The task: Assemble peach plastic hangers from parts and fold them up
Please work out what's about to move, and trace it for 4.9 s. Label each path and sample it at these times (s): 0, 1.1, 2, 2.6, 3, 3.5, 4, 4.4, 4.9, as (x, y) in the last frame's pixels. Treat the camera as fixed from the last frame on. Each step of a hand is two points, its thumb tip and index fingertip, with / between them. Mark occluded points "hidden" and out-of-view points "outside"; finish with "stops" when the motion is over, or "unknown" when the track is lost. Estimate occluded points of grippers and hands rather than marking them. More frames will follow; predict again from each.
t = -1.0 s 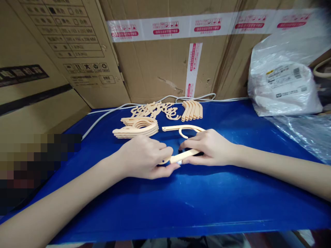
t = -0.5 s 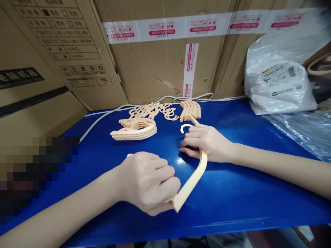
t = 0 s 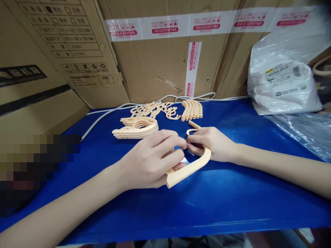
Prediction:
peach folding plastic hanger: (203, 158) (199, 156) (196, 152) (192, 148) (193, 148) (196, 150) stops
left hand: (182, 160)/(177, 163) (186, 172)/(182, 159) (179, 164)/(186, 156) (183, 157)/(175, 150) (180, 162)/(176, 162) (177, 155)/(177, 156) (179, 158)/(180, 158) (179, 159)/(181, 156) (178, 155)/(182, 155)
right hand: (185, 146)/(190, 150) (189, 142)/(189, 145) (184, 142)/(185, 143) (186, 140)/(184, 141) (188, 135)/(186, 135) (187, 137)/(182, 138) (188, 139)/(182, 141) stops

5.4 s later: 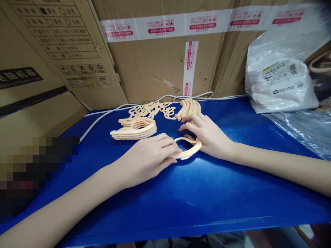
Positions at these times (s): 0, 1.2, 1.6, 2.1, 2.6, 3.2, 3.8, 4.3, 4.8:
peach folding plastic hanger: (195, 149) (194, 152) (195, 157) (174, 166) (172, 159) (173, 161) (174, 161) (177, 163) (178, 162)
left hand: (176, 158)/(179, 156) (176, 157)/(181, 157) (171, 154)/(174, 156) (174, 149)/(172, 145) (170, 153)/(178, 148) (174, 154)/(174, 152) (173, 152)/(171, 153) (173, 153)/(168, 158) (175, 153)/(168, 157)
right hand: (186, 134)/(180, 132) (182, 141)/(177, 138) (186, 150)/(182, 147) (188, 167)/(184, 159) (185, 167)/(187, 159) (184, 172)/(184, 157) (182, 154)/(180, 146) (182, 127)/(175, 119) (156, 112)/(151, 108)

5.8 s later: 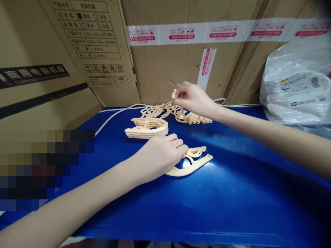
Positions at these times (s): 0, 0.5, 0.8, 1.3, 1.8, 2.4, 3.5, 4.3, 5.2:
peach folding plastic hanger: (188, 161) (189, 162) (188, 161) (187, 160) (189, 159) (180, 169) (188, 194) (190, 156) (192, 152)
small peach plastic hanger clip: (175, 94) (202, 134) (206, 142) (209, 139) (208, 137) (210, 147) (205, 148) (205, 141) (209, 148)
left hand: (185, 155)/(179, 157) (182, 155)/(180, 157) (178, 156)/(179, 156) (178, 153)/(183, 149) (178, 151)/(182, 149) (179, 149)/(181, 148) (200, 222)/(197, 180) (199, 161)/(188, 165) (196, 157)/(193, 160)
right hand: (175, 101)/(176, 102) (210, 140)/(207, 142) (203, 145)/(200, 143) (204, 141)/(199, 143) (211, 138)/(208, 142) (213, 146)/(212, 151) (209, 150)/(206, 152) (208, 142)/(205, 148) (200, 152)/(207, 157)

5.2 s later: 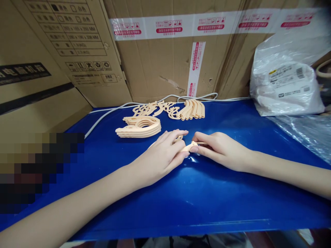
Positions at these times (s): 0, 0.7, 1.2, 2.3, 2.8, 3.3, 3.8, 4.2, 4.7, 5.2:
small peach plastic hanger clip: (200, 143) (199, 146) (199, 145) (198, 145) (200, 143) (201, 144) (206, 140) (205, 143) (205, 148) (202, 148)
right hand: (191, 148)/(199, 152) (190, 151)/(199, 152) (190, 150)/(198, 150) (189, 150)/(198, 150) (189, 148)/(201, 149) (190, 147)/(202, 150) (193, 150)/(206, 148) (193, 151)/(204, 149) (196, 153)/(204, 154) (196, 154)/(201, 150)

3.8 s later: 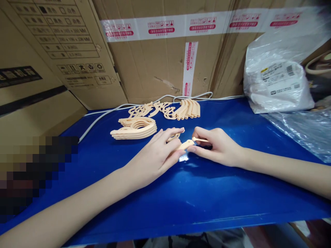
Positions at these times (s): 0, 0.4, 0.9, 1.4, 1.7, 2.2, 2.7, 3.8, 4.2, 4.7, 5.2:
peach folding plastic hanger: (183, 146) (183, 147) (183, 150) (183, 151) (183, 152) (183, 153) (183, 154) (175, 158) stops
small peach plastic hanger clip: (200, 140) (198, 142) (199, 147) (196, 148) (195, 149) (199, 151) (199, 152) (195, 154) (207, 150) (205, 146) (195, 137)
left hand: (183, 152)/(179, 158) (183, 152)/(181, 157) (184, 156)/(180, 159) (184, 155)/(182, 159) (183, 157)/(180, 161) (184, 157)/(179, 163) (183, 158)/(180, 162) (184, 165)/(177, 159) (181, 151)/(179, 157) (175, 150)/(179, 143) (173, 149)/(179, 144)
right hand: (187, 150)/(200, 147) (187, 151)/(198, 149) (189, 153)/(198, 153) (190, 154)/(195, 149) (190, 154)/(197, 150) (189, 156)/(197, 153) (189, 157)/(197, 154) (191, 159)/(197, 158) (194, 164)/(206, 155) (193, 160)/(204, 154) (190, 153)/(190, 143)

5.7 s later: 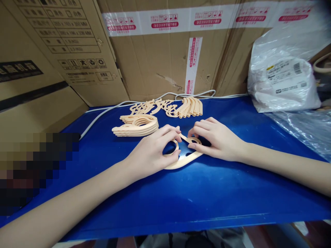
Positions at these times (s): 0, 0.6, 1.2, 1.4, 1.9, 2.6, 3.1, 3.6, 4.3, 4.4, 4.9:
peach folding plastic hanger: (178, 158) (177, 159) (177, 157) (177, 158) (177, 158) (178, 158) (176, 157) (175, 158) (173, 159) (172, 159) (169, 157)
small peach plastic hanger clip: (189, 140) (187, 140) (188, 141) (187, 141) (187, 142) (187, 142) (186, 141) (186, 144) (188, 146) (188, 145) (185, 148)
left hand: (177, 149)/(182, 145) (179, 146)/(181, 146) (172, 143)/(180, 146) (174, 146)/(181, 148) (163, 148)/(180, 147) (174, 146)/(181, 147) (174, 145)/(180, 146) (174, 146)/(177, 147) (172, 145)/(180, 146) (172, 143)/(180, 146) (162, 142)/(173, 141)
right hand: (189, 146)/(190, 140) (190, 143)/(190, 143) (190, 144)/(190, 143) (189, 144)/(189, 143) (189, 144)/(188, 143) (188, 145)/(189, 143) (188, 144)/(188, 143) (187, 147)/(189, 147) (190, 167)/(189, 147) (190, 168)/(192, 148) (191, 173)/(196, 154)

